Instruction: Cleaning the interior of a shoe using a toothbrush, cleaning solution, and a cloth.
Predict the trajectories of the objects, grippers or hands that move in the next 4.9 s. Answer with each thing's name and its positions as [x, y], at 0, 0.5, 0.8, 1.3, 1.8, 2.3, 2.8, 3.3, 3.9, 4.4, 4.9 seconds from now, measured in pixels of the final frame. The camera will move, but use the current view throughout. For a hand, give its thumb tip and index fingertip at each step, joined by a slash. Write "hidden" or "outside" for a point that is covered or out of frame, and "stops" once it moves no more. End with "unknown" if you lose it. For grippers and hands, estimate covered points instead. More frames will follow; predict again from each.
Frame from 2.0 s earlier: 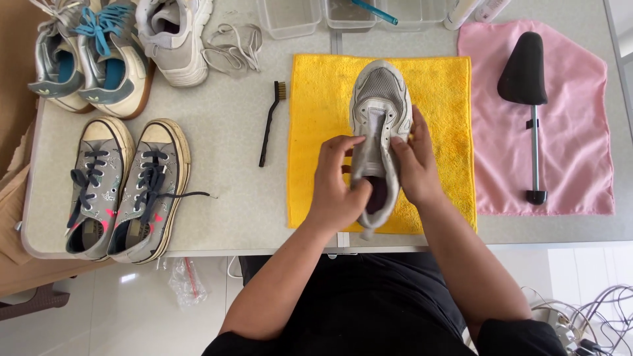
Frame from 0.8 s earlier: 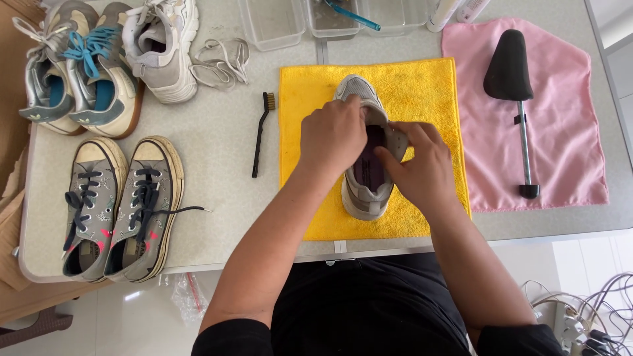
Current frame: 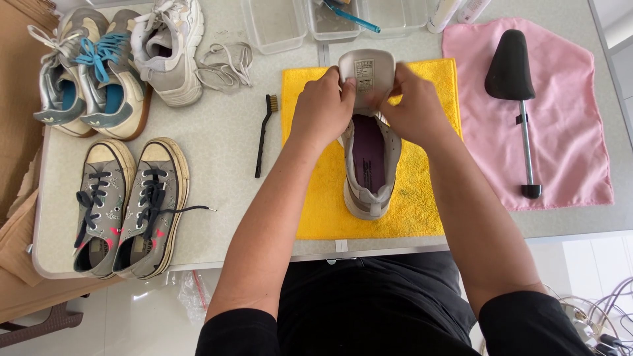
white spray bottle marked B: [474, 10] [474, 10] [474, 10] [474, 10] [474, 10] [474, 10] [474, 10] [474, 10] [474, 10] outside outside
left hand: [351, 78]/[342, 96] [335, 81]/[336, 85] [326, 124]/[329, 123] [335, 135]/[336, 126] [337, 133]/[343, 119] [332, 146]/[338, 127] [335, 148]/[338, 131] [332, 132]/[334, 140] [320, 110]/[326, 101] stops
right hand: [375, 100]/[383, 92] [398, 71]/[387, 82] [413, 117]/[411, 121] [407, 142]/[404, 141] [372, 147]/[363, 136] [361, 162]/[351, 141] [371, 186]/[383, 201] [467, 128]/[441, 132] [509, 50]/[503, 23] outside outside

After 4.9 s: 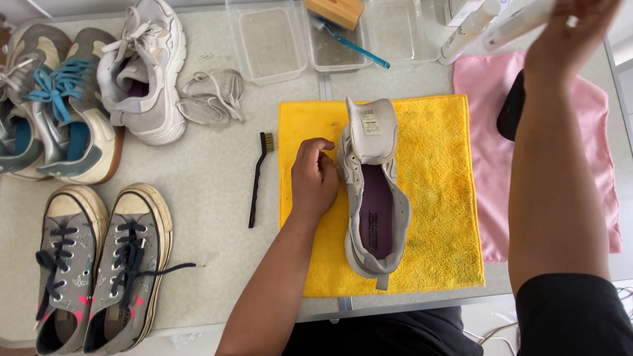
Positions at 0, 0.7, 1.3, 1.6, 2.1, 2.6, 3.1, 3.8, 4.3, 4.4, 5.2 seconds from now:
white spray bottle marked B: [524, 22] [462, 212] [462, 217] [462, 216] [463, 215] [461, 217] [456, 218] [520, 28] [505, 21] [507, 13] [498, 32]
left hand: [324, 160]/[333, 148] [323, 163]/[332, 150] [322, 164]/[333, 151] [322, 164]/[333, 152] [326, 153]/[331, 153] [322, 152]/[331, 152] [368, 177]/[343, 146] [363, 189]/[349, 149] [355, 209]/[350, 154] [356, 207]/[351, 152] [352, 212]/[368, 157]
right hand: [569, 3]/outside [505, 180]/[479, 177] [503, 188]/[479, 183] [501, 189]/[473, 176] [503, 190]/[474, 180] [500, 188]/[488, 175] [493, 199]/[481, 180] [539, 14]/outside [521, 8]/outside outside [418, 140]/[424, 133]

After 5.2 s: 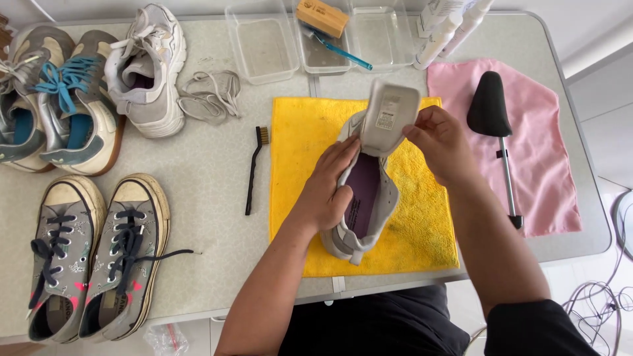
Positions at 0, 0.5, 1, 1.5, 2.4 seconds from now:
unlaced grey-white sneaker: [363, 183] [356, 183] [358, 184] [349, 187] [196, 207]
left hand: [346, 192]/[359, 143] [344, 187]/[349, 133] [346, 183]/[351, 124] [317, 173]/[334, 126] [143, 203]/[128, 170]
right hand: [402, 128]/[407, 122] [383, 184]/[401, 153] [387, 189]/[382, 154] [394, 179]/[400, 137] [378, 197]/[374, 186]

